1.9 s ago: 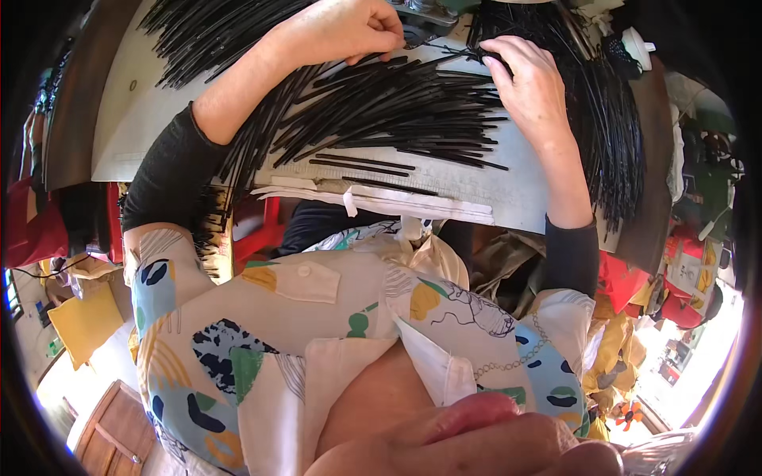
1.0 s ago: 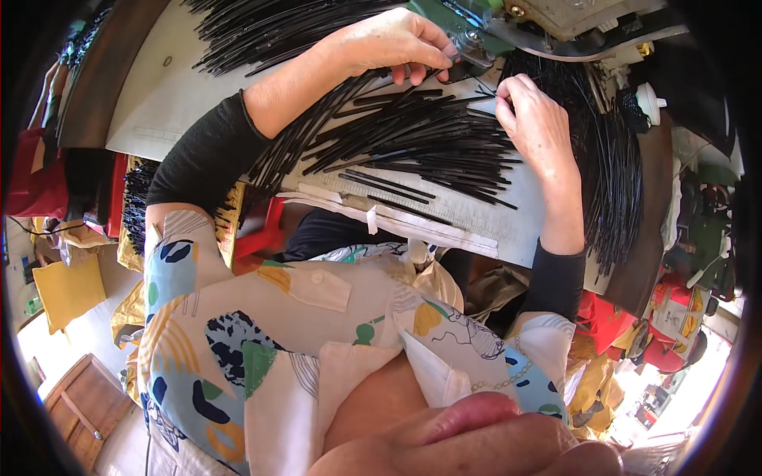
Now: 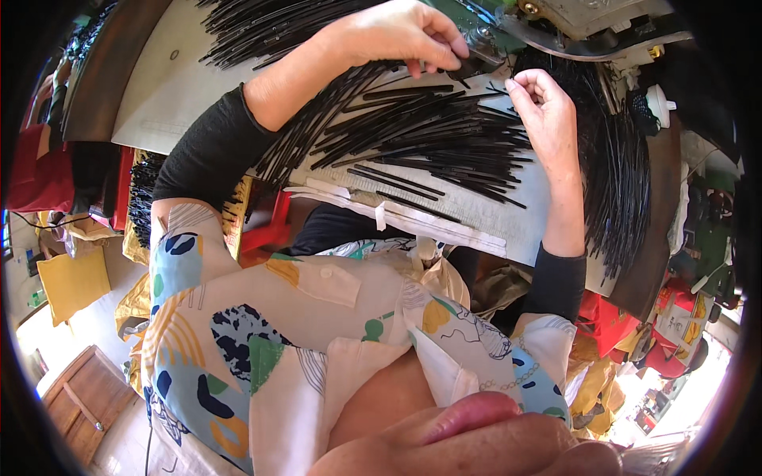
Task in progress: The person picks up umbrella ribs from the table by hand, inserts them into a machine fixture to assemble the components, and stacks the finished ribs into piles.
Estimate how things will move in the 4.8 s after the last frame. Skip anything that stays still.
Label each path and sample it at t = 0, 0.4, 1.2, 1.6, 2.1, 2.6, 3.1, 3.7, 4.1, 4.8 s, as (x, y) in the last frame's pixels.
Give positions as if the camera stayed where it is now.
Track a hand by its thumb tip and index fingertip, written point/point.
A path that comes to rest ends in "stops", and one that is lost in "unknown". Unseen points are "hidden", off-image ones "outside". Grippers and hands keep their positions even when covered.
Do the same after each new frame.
short black umbrella strut: (452, 74) (474, 83) (446, 82) (468, 56) (470, 56) (476, 54) (489, 56) (507, 84) (525, 98) (539, 122)
thin black hinged umbrella rib: (495, 64) (492, 71) (497, 67) (498, 59) (500, 59) (499, 50) (502, 47) (523, 67) (537, 68) (524, 76)
left hand: (454, 59)/(454, 62) (457, 82)/(458, 74) (476, 60)/(468, 68) (473, 42)/(467, 49) (471, 43)/(465, 48) (469, 34)/(464, 38) (472, 40)/(466, 51) (480, 67)/(465, 67) (396, 16)/(391, 16) (400, 18)/(394, 11)
right hand: (512, 86)/(518, 84) (507, 90)/(500, 84) (512, 79)/(501, 78) (509, 85)/(498, 76) (507, 81)/(496, 70) (507, 67)/(496, 59) (519, 66)/(508, 56) (557, 67)/(540, 59) (561, 70)/(545, 60) (541, 68)/(520, 61)

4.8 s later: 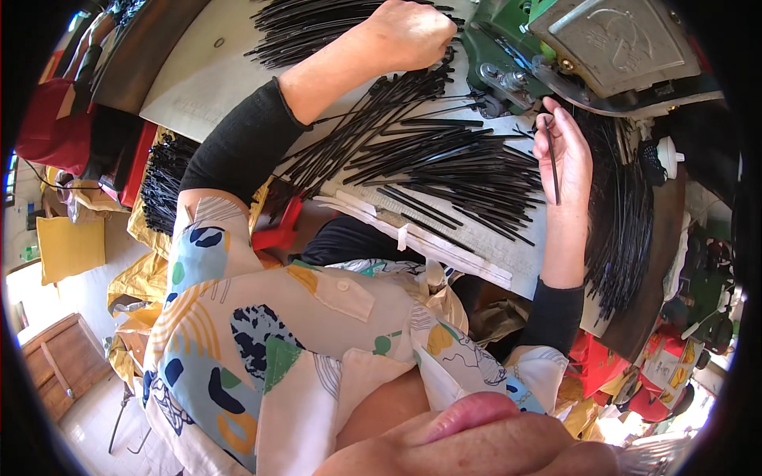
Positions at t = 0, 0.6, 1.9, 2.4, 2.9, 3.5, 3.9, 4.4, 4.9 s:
short black umbrella strut: (554, 164) (513, 171) (520, 165) (522, 168) (523, 170) (514, 171) (534, 160) hidden hidden
thin black hinged umbrella rib: (545, 119) (514, 104) (517, 101) (519, 99) (519, 103) hidden hidden hidden hidden
long black umbrella rib: (399, 57) (414, 95) (428, 92) (435, 88) (429, 87) (414, 110) (442, 125) (459, 108) (521, 74)
left hand: (439, 49)/(434, 42) (498, 77)/(494, 72) (513, 78)/(504, 78) (511, 75)/(505, 77) (513, 76)/(500, 83) (519, 98)/(501, 109) (511, 121)/(493, 124) (505, 117)/(486, 122) (500, 61)/(488, 71)
right hand: (562, 114)/(544, 104) (510, 120)/(492, 115) (515, 113)/(498, 108) (516, 113)/(499, 107) (516, 115)/(495, 109) (497, 136)/(485, 139) (522, 124)/(513, 122) (549, 115)/(529, 103) (573, 111)/(558, 99)

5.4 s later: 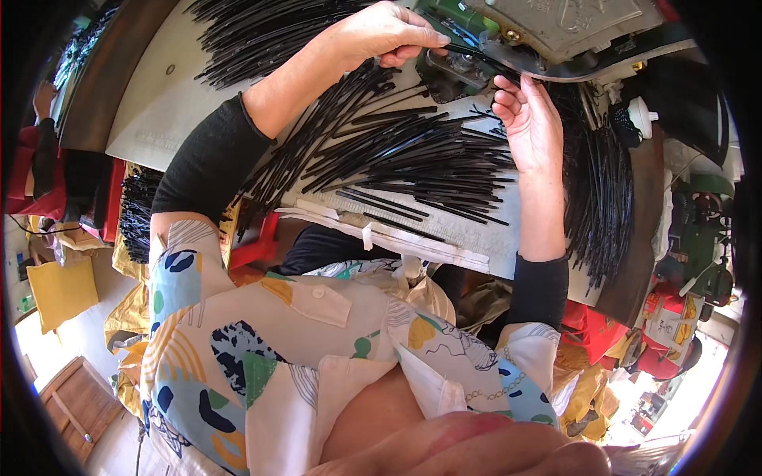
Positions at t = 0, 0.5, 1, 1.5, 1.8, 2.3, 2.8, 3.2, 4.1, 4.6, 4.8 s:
long black umbrella rib: (479, 55) (480, 56) (477, 86) (475, 88) (479, 95) (477, 141) (466, 145) (469, 142) (476, 137) (476, 138) (470, 142)
slender black umbrella stretcher rod: hidden hidden hidden hidden (345, 117) (346, 108) (357, 97) (362, 99) (375, 87) stops
right hand: (530, 79)/(515, 73) (529, 79)/(511, 71) (506, 89)/(508, 78) (482, 106)/(482, 91) (481, 106)/(478, 94) (471, 124)/(462, 107) (469, 116)/(457, 97) (472, 110)/(460, 93) (482, 101)/(467, 85) (479, 99)/(465, 88) (477, 99)/(465, 94)

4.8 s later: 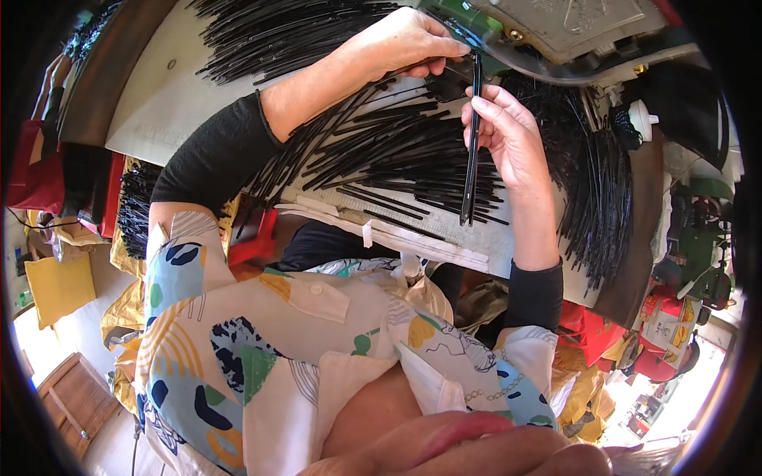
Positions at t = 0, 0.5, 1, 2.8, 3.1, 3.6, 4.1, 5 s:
slender black umbrella stretcher rod: (381, 86) (402, 121) (410, 129) hidden hidden hidden hidden hidden
thin black hinged umbrella rib: hidden hidden hidden hidden hidden (526, 127) (516, 132) (480, 97)
left hand: (466, 51)/(455, 60) (469, 57)/(468, 66) (471, 58)/(469, 71) (426, 105)/(418, 96) (433, 105)/(424, 95) (443, 94)/(438, 90) (454, 86)/(448, 92) (465, 100)/(463, 98)
right hand: (481, 98)/(468, 93) (482, 92)/(474, 91) (475, 87)/(467, 83) (607, 160)/(616, 149) (546, 137)/(547, 125) (536, 124)/(534, 116) (530, 137)/(529, 129) (491, 98)/(482, 97)

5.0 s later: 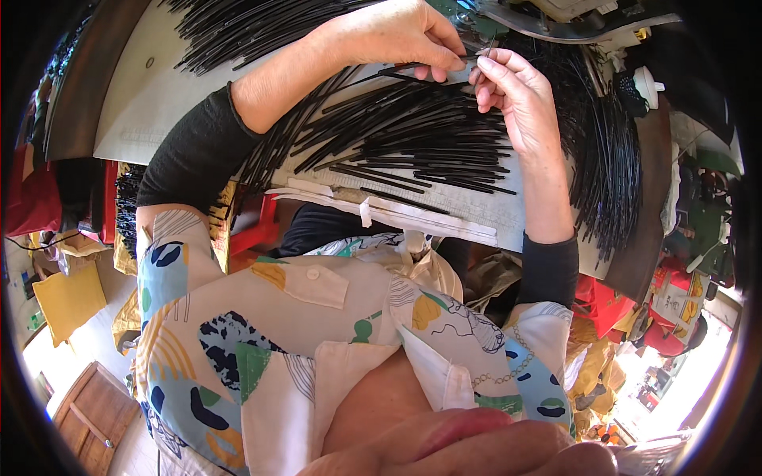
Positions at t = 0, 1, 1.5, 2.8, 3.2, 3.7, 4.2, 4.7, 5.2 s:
short black umbrella strut: (423, 71) (458, 16) (461, 31) (430, 96) (435, 95) (458, 53) (464, 42) (461, 43) (455, 46)
thin black hinged umbrella rib: (475, 59) (497, 54) (475, 71) (480, 60) (482, 61) (486, 53) (495, 51) (489, 46) (481, 53)
left hand: (459, 63)/(457, 62) (456, 10)/(461, 13) (460, 15)/(462, 21) (468, 67)/(461, 73) (472, 57)/(466, 68) (469, 33)/(463, 49) (464, 24)/(459, 42) (464, 27)/(461, 41) (460, 29)/(452, 42)
right hand: (488, 60)/(477, 60) (508, 61)/(500, 62) (482, 76)/(478, 78) (488, 64)/(478, 66) (490, 63)/(481, 63) (502, 55)/(494, 55) (501, 55)/(499, 50) (501, 52)/(498, 46) (488, 64)/(477, 65)

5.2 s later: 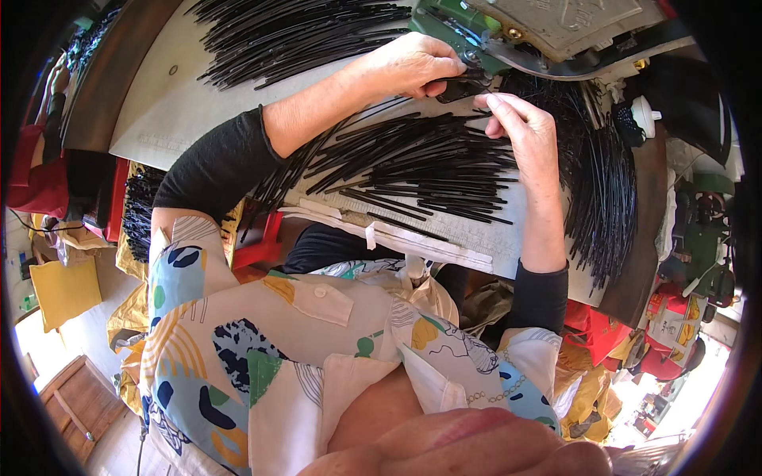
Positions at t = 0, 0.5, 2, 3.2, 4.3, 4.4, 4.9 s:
short black umbrella strut: (462, 83) (461, 84) (458, 73) (457, 71) (490, 62) (495, 72) hidden
thin black hinged umbrella rib: (486, 90) (483, 88) (485, 75) (483, 71) (506, 69) (513, 73) (513, 80)
left hand: (467, 67)/(460, 79) (467, 68)/(456, 77) (467, 51)/(457, 63) (469, 49)/(457, 62) (472, 50)/(460, 66) (479, 64)/(462, 79) (504, 187)/(517, 182)
right hand: (491, 101)/(481, 101) (495, 102)/(485, 93) (492, 92)/(479, 81) (490, 90)/(474, 83) (516, 85)/(503, 72) (533, 84)/(522, 70) (547, 85)/(532, 76)

